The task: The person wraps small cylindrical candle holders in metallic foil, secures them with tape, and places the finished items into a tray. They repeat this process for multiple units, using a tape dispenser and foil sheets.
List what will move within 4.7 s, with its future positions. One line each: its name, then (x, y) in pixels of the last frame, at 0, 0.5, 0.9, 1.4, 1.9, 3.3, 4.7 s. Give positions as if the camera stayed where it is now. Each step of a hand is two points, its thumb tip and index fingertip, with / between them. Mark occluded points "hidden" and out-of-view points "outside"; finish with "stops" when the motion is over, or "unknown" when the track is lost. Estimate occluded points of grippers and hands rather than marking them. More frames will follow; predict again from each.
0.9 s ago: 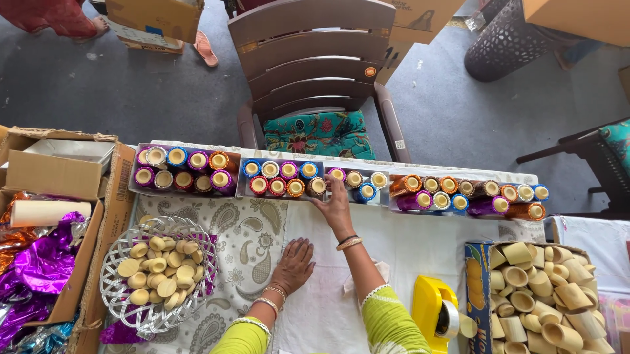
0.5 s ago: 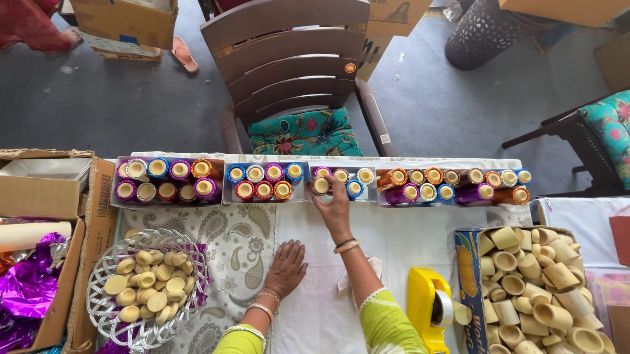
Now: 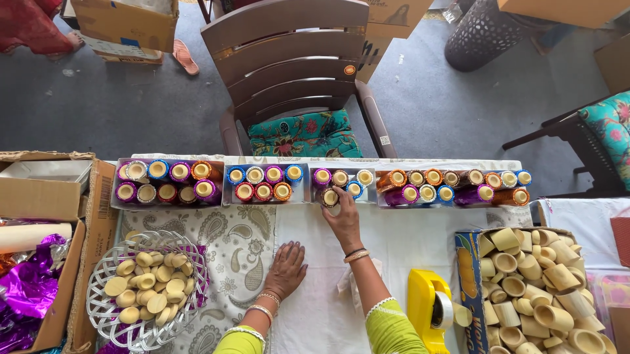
dark brown foil-wrapped candle holder: (330, 198) (328, 193) (327, 191) (374, 207) (377, 201) (331, 197) (332, 198)
left hand: (305, 265)/(302, 246) (305, 265)/(302, 246) (306, 265)/(303, 246) (316, 238)/(318, 227) (362, 203)/(358, 181) (317, 185)/(336, 172) (314, 267)/(310, 250)
right hand: (323, 207)/(335, 186) (324, 203)/(331, 183) (324, 202)/(331, 182) (369, 215)/(384, 198) (377, 207)/(393, 190) (335, 207)/(342, 184) (356, 267)/(368, 249)

